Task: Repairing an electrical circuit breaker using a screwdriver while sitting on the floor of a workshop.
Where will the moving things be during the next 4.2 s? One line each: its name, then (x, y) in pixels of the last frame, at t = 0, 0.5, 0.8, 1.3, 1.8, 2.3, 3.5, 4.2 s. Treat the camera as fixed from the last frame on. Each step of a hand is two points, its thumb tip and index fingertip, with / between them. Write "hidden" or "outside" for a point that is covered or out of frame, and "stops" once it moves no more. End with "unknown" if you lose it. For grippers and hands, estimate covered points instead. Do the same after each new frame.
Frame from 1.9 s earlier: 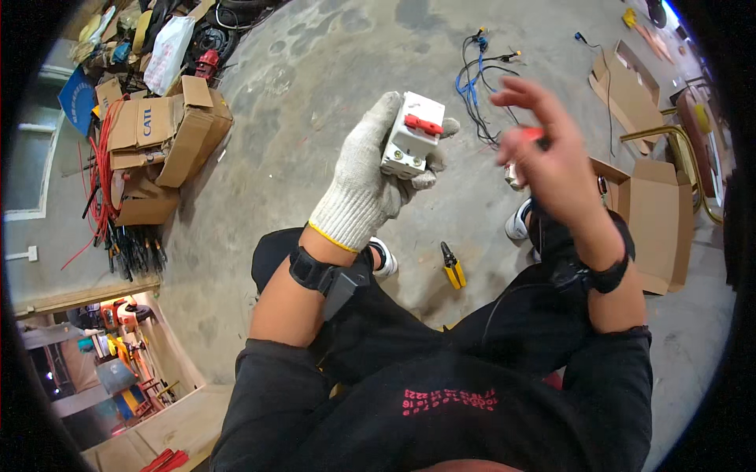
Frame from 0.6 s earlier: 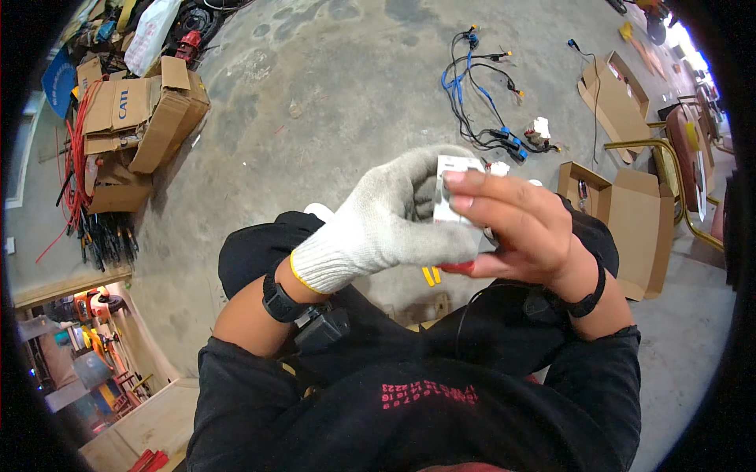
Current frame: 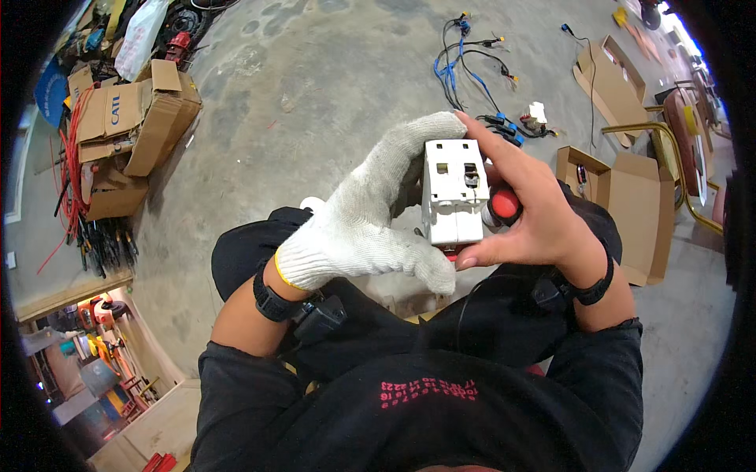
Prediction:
white circuit breaker with red switch: (454, 194) (461, 217) (465, 227) (461, 212) (458, 204) (448, 217) (440, 192) (471, 193)
screwdriver with black and red handle: (503, 206) (504, 222) (508, 229) (505, 219) (518, 206) (504, 211) (497, 216) (519, 217)
left hand: (453, 289)/(450, 124) (450, 297)/(464, 153) (450, 293)/(469, 163) (451, 290)/(464, 150) (451, 281)/(453, 122) (458, 184)/(464, 153) (446, 209)/(422, 111) (466, 280)/(447, 113)
right hand: (461, 268)/(458, 117) (460, 278)/(455, 147) (462, 282)/(462, 168) (457, 272)/(458, 150) (469, 236)/(468, 159) (457, 241)/(457, 167) (458, 263)/(442, 159) (474, 250)/(482, 122)

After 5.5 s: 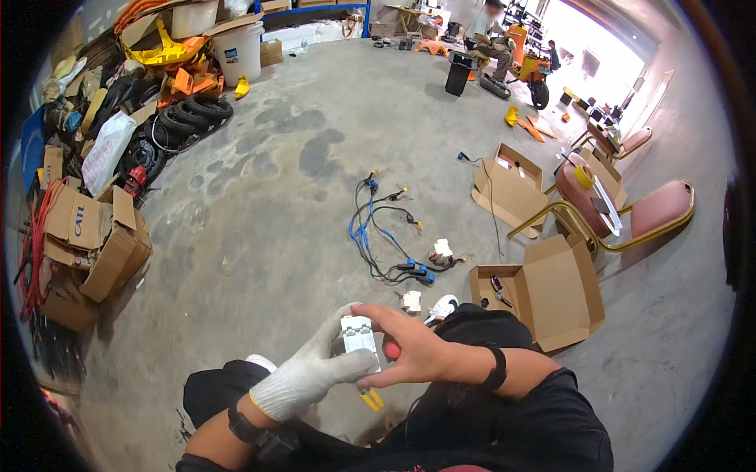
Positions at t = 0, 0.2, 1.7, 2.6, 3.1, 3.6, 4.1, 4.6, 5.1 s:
white circuit breaker with red switch: (359, 340) (363, 333) (358, 330) (364, 350) (363, 343) (361, 347) (355, 345) (356, 352) (358, 357)
left hand: (373, 357)/(365, 313) (371, 361)/(343, 298) (369, 345)/(362, 312) (379, 378)/(363, 322) (371, 387)/(351, 300) (375, 381)/(356, 306) (372, 382)/(344, 307) (373, 382)/(346, 307) (368, 381)/(349, 317)
right hand: (366, 381)/(355, 308) (366, 374)/(357, 303) (364, 354)/(355, 310) (381, 381)/(360, 325) (380, 379)/(360, 305) (380, 383)/(357, 301) (378, 384)/(354, 309) (376, 350)/(362, 317) (381, 345)/(370, 322)

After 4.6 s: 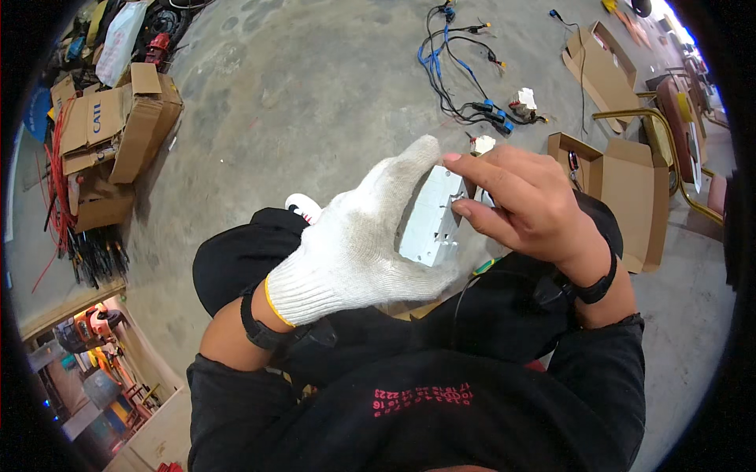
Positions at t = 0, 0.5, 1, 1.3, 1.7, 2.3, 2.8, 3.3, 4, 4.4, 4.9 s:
white circuit breaker with red switch: (432, 215) (433, 221) (430, 225) (433, 224) (439, 215) (445, 199) (446, 197) (422, 179) (433, 205) (432, 185) (445, 206)
screwdriver with black and red handle: hidden hidden hidden hidden hidden (514, 216) (476, 247) (480, 236) (478, 227) (496, 199) (500, 204)
left hand: (447, 264)/(427, 140) (438, 260)/(428, 157) (441, 265)/(426, 160) (437, 267)/(427, 166) (440, 258)/(439, 138) (421, 226)/(441, 140) (415, 222)/(450, 143) (438, 208)/(419, 145) (449, 218)/(440, 185) (455, 223)/(432, 161) (455, 258)/(410, 106)
right hand: (460, 216)/(453, 161) (466, 208)/(460, 171) (463, 211)/(451, 173) (462, 213)/(455, 178) (470, 227)/(467, 193) (465, 249)/(469, 146) (452, 225)/(432, 205) (443, 154)/(431, 189) (457, 180)/(444, 164) (452, 199)/(447, 156) (457, 249)/(436, 137)

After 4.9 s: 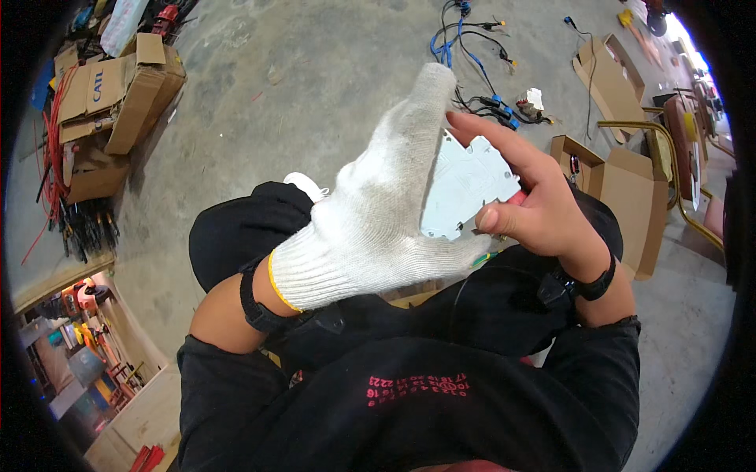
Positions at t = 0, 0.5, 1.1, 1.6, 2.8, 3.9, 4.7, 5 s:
white circuit breaker with red switch: (467, 184) (467, 164) (458, 139) (458, 150) (409, 135) (345, 92) (316, 41) (316, 10)
screwdriver with black and red handle: (519, 188) (524, 194) (523, 196) (523, 200) (561, 143) (462, 148) (402, 150) (392, 130)
left hand: (470, 239)/(441, 80) (478, 227)/(434, 93) (452, 191)/(426, 75) (429, 161)/(452, 130) (389, 98)/(391, 100) (329, 67)/(321, 73) (270, 9)/(284, 15) outside
right hand: (479, 227)/(458, 117) (464, 229)/(480, 119) (467, 218)/(483, 125) (463, 209)/(490, 123) (687, 124)/(672, 129) (526, 195)/(525, 146) (415, 177)/(417, 203) (399, 156)/(404, 187)

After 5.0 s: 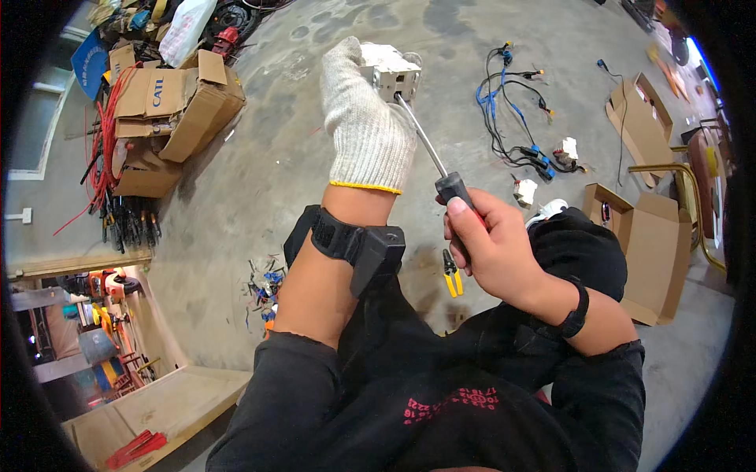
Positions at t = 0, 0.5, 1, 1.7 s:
white circuit breaker with red switch: (390, 73) (395, 67) (408, 51) (404, 54)
screwdriver with black and red handle: (446, 183) (460, 163) (498, 168) (490, 175)
left hand: (349, 45)/(365, 50) (351, 44)/(377, 44) (348, 30)/(393, 18) (347, 18)/(393, 18)
right hand: (451, 204)/(452, 229) (466, 181)/(467, 198) (527, 170)/(480, 194) (522, 182)/(474, 196)

